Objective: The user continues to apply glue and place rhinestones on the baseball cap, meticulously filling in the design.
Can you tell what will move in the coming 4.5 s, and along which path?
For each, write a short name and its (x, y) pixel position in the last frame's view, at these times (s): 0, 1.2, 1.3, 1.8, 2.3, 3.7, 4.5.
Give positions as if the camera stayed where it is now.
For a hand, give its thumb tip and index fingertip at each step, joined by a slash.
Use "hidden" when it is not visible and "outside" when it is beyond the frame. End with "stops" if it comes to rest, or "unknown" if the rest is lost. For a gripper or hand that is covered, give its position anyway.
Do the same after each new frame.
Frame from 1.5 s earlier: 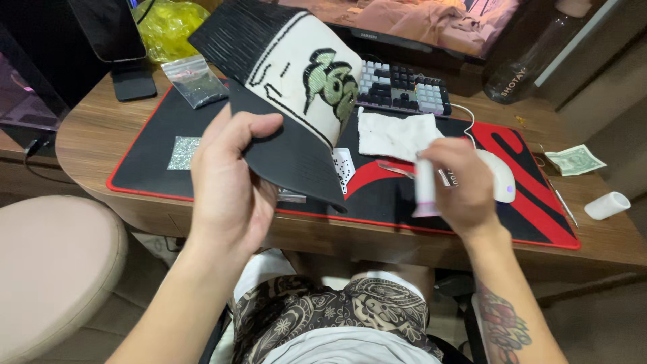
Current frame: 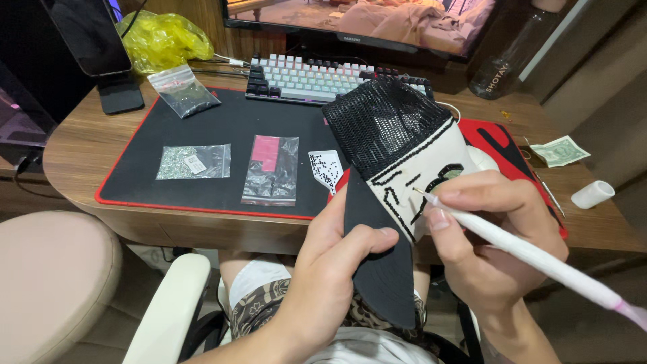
black and white baseball cap: (389, 182) (387, 183) (386, 182) (386, 182) (333, 137) (236, 95) (232, 94)
white rhinestone picker pen with pink end: (521, 250) (499, 255) (498, 254) (494, 251) (517, 201) (368, 135) (361, 134)
left hand: (389, 234)/(398, 204) (388, 231)/(395, 205) (389, 231)/(395, 203) (388, 230)/(394, 195) (322, 176)/(330, 167) (219, 117)/(201, 125) (214, 115)/(197, 120)
right hand: (434, 199)/(454, 197) (420, 201)/(432, 199) (419, 200)/(430, 198) (417, 199)/(430, 199) (447, 168)/(466, 175) (345, 150)/(343, 156) (337, 150)/(335, 157)

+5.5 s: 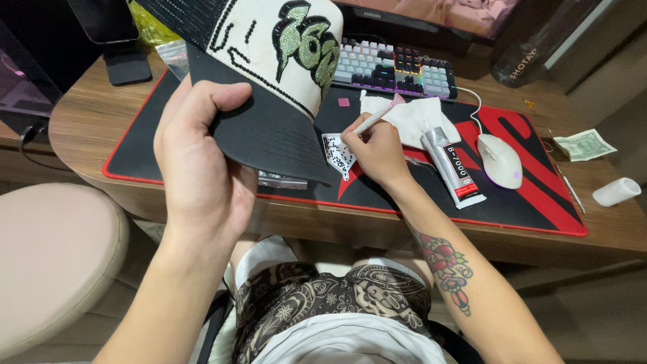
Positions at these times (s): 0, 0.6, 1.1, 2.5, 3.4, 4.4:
white rhinestone picker pen with pink end: (373, 118) (375, 121) (376, 128) (384, 125) (382, 118) (376, 114)

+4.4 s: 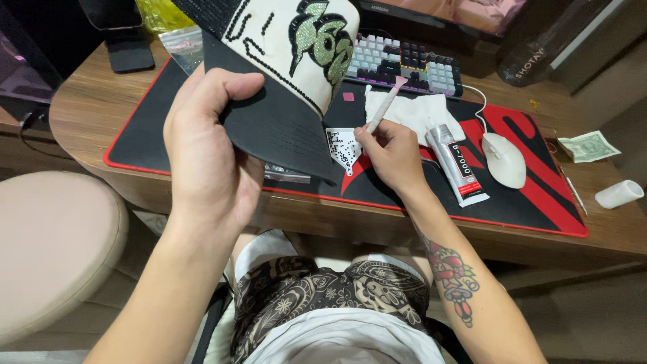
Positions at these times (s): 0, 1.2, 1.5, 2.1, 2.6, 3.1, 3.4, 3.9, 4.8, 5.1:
black and white baseball cap: (273, 63) (272, 63) (258, 57) (247, 54) (250, 55) (253, 57) (257, 58) (259, 60) stops
white rhinestone picker pen with pink end: (382, 109) (370, 99) (373, 114) (371, 142) (377, 128) (374, 135) (374, 138) (371, 144) (368, 149) (367, 152)
small white tray of black rhinestones: (344, 148) (344, 148) (344, 148) (341, 147) (346, 134) (344, 136) (345, 135) (343, 144) stops
left hand: (253, 83)/(228, 95) (251, 80)/(226, 93) (239, 76)/(210, 88) (229, 71)/(205, 77) (231, 73)/(208, 76) (233, 73)/(207, 85) (237, 76)/(211, 84) (237, 77)/(212, 87) (240, 75)/(217, 85) (242, 78)/(214, 93)
right hand: (358, 131)/(356, 136) (344, 115)/(344, 119) (356, 110)/(348, 119) (346, 181)/(358, 137) (346, 157)/(361, 120) (342, 165)/(361, 125) (341, 167)/(361, 123) (339, 175)/(359, 131) (336, 176)/(354, 131) (334, 173)/(353, 133)

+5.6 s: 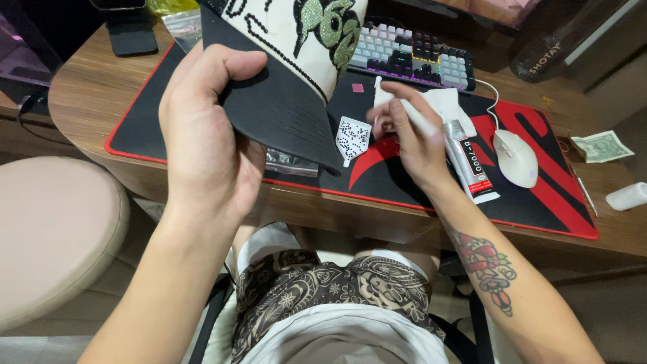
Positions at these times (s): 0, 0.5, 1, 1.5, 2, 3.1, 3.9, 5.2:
black and white baseball cap: (278, 47) (283, 48) (289, 51) (292, 53) (298, 51) (424, 156) (421, 157) (354, 98)
white rhinestone picker pen with pink end: (412, 114) (405, 108) (395, 101) (392, 104) (434, 97) (595, 185) (577, 183) (634, 137)
left hand: (254, 63)/(227, 74) (260, 64)/(231, 79) (265, 69)/(239, 81) (268, 70)/(242, 82) (279, 76)/(266, 68) (425, 202)/(432, 178) (423, 199)/(427, 176) (318, 102)/(327, 100)
right hand: (394, 101)/(382, 88) (368, 121)/(368, 123) (362, 123)/(365, 130) (361, 125)/(364, 133) (393, 111)/(393, 120) (490, 153)/(490, 169) (477, 149)/(476, 164) (551, 90)/(569, 89)

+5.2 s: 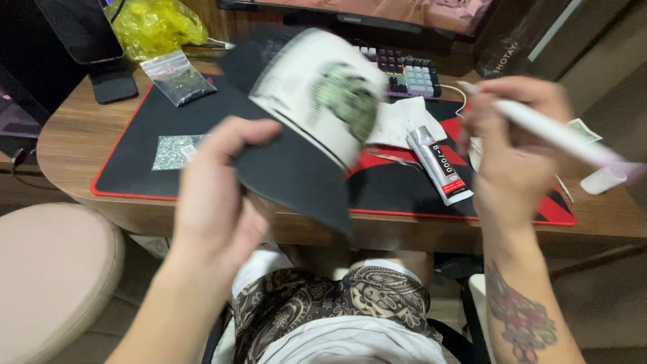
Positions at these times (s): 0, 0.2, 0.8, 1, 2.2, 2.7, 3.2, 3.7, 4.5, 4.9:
black and white baseball cap: (303, 121) (216, 77) (221, 83) (230, 84) (320, 130) (365, 165) (366, 163) stops
white rhinestone picker pen with pink end: (546, 128) (414, 146) (357, 156) (354, 167) (404, 183) stops
B-7000 glue tube: (439, 165) (439, 165) (439, 165) (439, 165) (579, 109) (537, 176) (533, 215) (518, 220) (517, 220) (549, 216)
left hand: (269, 128)/(280, 125) (193, 95)/(180, 106) (195, 93)/(186, 96) (205, 96)/(192, 104) (304, 148)/(291, 145) (361, 195)/(367, 177) (364, 199)/(366, 189) (364, 201)/(363, 194) (366, 200)/(363, 196) (361, 196)/(364, 180)
right hand: (480, 93)/(494, 91) (401, 125)/(394, 109) (360, 167)/(355, 139) (364, 175)/(351, 148) (637, 100)/(568, 53) (511, 174)/(487, 136) (452, 199)/(461, 161) (439, 191)/(450, 160) (433, 190)/(446, 159) (494, 186)/(497, 143)

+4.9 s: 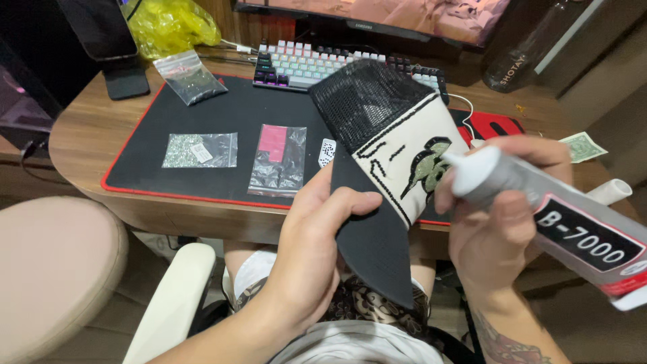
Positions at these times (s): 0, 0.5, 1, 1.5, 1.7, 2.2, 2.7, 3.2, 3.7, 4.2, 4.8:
black and white baseball cap: (380, 165) (369, 158) (369, 120) (372, 118) (370, 121) (398, 154) (410, 165) stops
B-7000 glue tube: (561, 224) (580, 173) (578, 174) (576, 170) (573, 168) (567, 206) (587, 214) (579, 213) stops
left hand: (373, 199)/(376, 183) (332, 154)/(364, 141) (351, 151)/(358, 125) (349, 151)/(360, 131) (346, 148)/(359, 130) (372, 164)/(392, 163) (388, 180)/(404, 185) (391, 182)/(410, 190) stops
right hand: (508, 193)/(509, 152) (515, 114)/(524, 69) (515, 134)/(483, 92) (518, 145)/(463, 115) (502, 146)/(455, 116) (463, 180)/(472, 153) (482, 182)/(491, 161) (474, 183)/(490, 158) (467, 185)/(480, 161) (476, 186)/(487, 163) (487, 189)/(498, 168)

